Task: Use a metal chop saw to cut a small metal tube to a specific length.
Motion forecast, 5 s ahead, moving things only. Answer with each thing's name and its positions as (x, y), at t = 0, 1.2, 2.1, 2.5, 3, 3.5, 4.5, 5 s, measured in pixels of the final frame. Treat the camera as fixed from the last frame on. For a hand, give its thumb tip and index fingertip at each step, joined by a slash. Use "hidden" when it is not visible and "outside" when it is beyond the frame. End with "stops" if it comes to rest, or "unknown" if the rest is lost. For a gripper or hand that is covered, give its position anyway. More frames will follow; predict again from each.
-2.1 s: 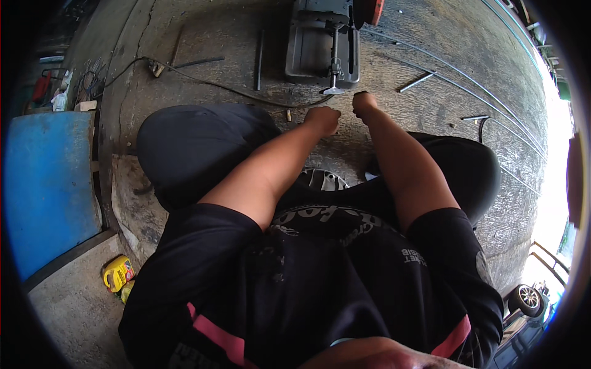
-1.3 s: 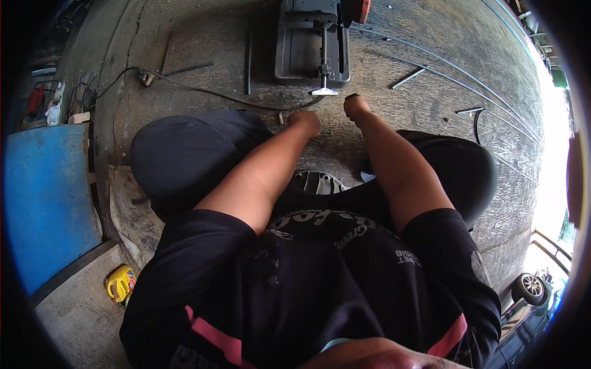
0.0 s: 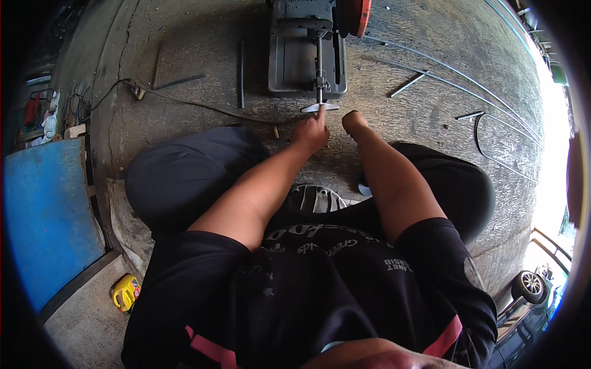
short metal tube: (242, 74) (242, 74) (242, 74) (242, 74) (243, 67) (245, 69) (249, 37) (259, 41)
orange metal chop saw: (317, 30) (317, 26) outside stops
left hand: (323, 132)/(319, 113) (321, 131)/(325, 107) (284, 70)/(277, 68) (263, 63)/(257, 64) (244, 71)/(239, 75) (247, 75)/(243, 78) (242, 31)/(245, 33) (248, 39)/(247, 41)
right hand: (345, 124)/(348, 124) (341, 124)/(341, 126) (361, 78)/(358, 75) (322, 70)/(317, 67) (264, 54)/(259, 54) (257, 63)/(255, 67) (283, 46)/(286, 41) (286, 76)/(286, 73)

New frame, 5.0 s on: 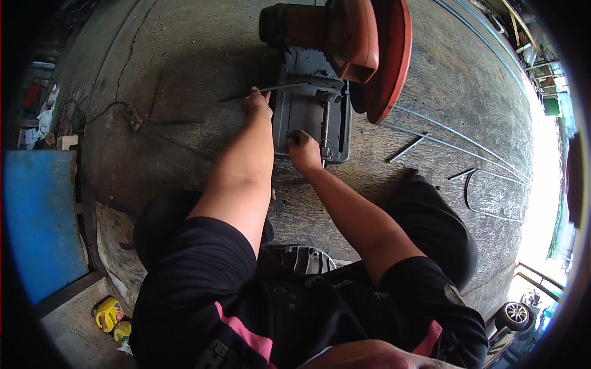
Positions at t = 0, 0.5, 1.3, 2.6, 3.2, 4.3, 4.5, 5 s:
short metal tube: (264, 89) (284, 89) (295, 94) (318, 94) (293, 97) stops
left hand: (254, 86)/(251, 88) (285, 84)/(283, 87) (291, 85)/(292, 90) (285, 89)/(284, 92) (290, 91)/(289, 94) stops
right hand: (290, 139)/(290, 134) (321, 146)/(316, 149) (371, 109)/(370, 109) (371, 99)/(370, 103) (388, 104)/(386, 106) (396, 105)/(391, 103) (392, 104)/(387, 102) (400, 105)/(398, 106)

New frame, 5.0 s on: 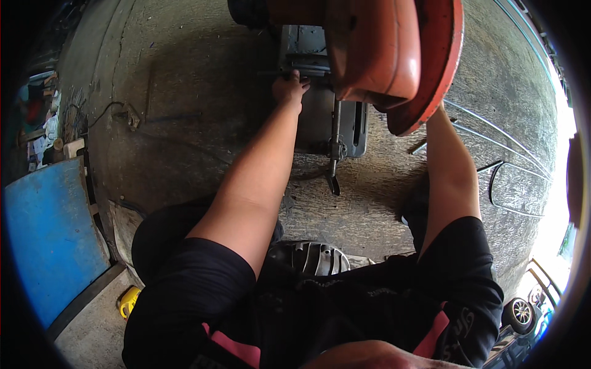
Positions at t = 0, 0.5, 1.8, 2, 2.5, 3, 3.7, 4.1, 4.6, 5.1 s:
short metal tube: (300, 74) (300, 73) (300, 71) (301, 72) (302, 71) (302, 70) (332, 75) (303, 71) stops
left hand: (297, 71)/(297, 73) (297, 71)/(297, 73) (297, 69)/(298, 71) (297, 69)/(298, 70) (287, 67)/(287, 69) (274, 60)/(277, 66) (264, 64)/(271, 67) (270, 63)/(276, 66) (270, 65)/(271, 68) (269, 66)/(271, 69)
right hand: (425, 83)/(422, 84) (416, 86)/(409, 83) (415, 85)/(407, 87) (411, 84)/(402, 82) (403, 93)/(403, 87) (403, 77)/(400, 74) (406, 80)/(402, 82) (407, 78)/(402, 77) (410, 79)/(402, 76) (415, 78)/(405, 73)

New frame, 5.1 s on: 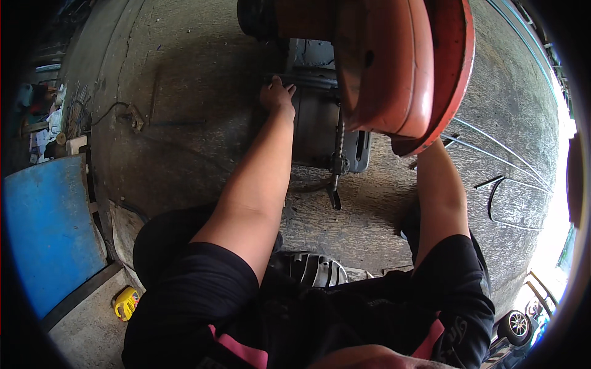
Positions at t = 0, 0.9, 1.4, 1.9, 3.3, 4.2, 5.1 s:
short metal tube: (307, 83) (306, 82) (307, 81) (307, 81) (305, 83) (342, 89) (312, 80)

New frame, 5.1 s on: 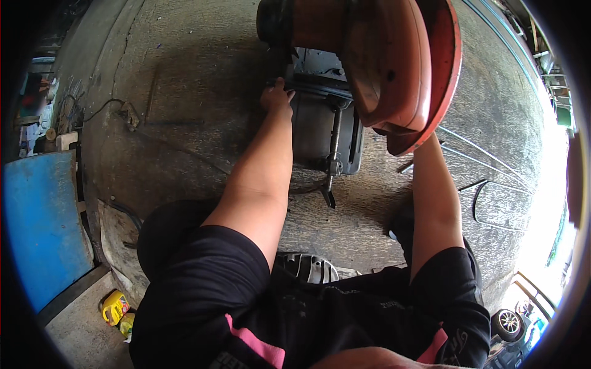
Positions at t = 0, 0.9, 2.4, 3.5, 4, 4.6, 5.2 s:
short metal tube: (307, 88) (313, 87) (303, 90) (299, 88) (290, 87) (333, 94) (280, 81)
long metal tube: (466, 141) (484, 156) (470, 142) (472, 144) (462, 138) (469, 144) (469, 144)
left hand: (280, 78)/(279, 81) (281, 77)/(279, 82) (271, 80)/(271, 81) stops
right hand: (416, 102)/(410, 101) (474, 72)/(465, 76) (419, 105)/(413, 106) (416, 104)/(411, 104) (409, 103)/(405, 105) (480, 38)/(474, 35) (430, 41)/(457, 14)

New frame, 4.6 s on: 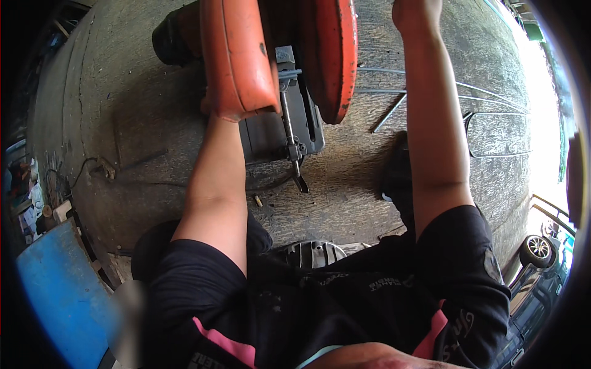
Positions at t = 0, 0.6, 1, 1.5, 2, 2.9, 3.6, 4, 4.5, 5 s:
short metal tube: (282, 77) (226, 85) (232, 84) (229, 84) hidden hidden hidden hidden hidden hidden
orange metal chop saw: (266, 60) (264, 52) (267, 59) (272, 73) (274, 79) (278, 76) (275, 84) stops
right hand: outside outside (320, 16)/outside (313, 68)/(347, 13) (313, 98)/(349, 41) (324, 78)/(355, 22) (315, 96)/(349, 40) (313, 102)/(348, 47) stops

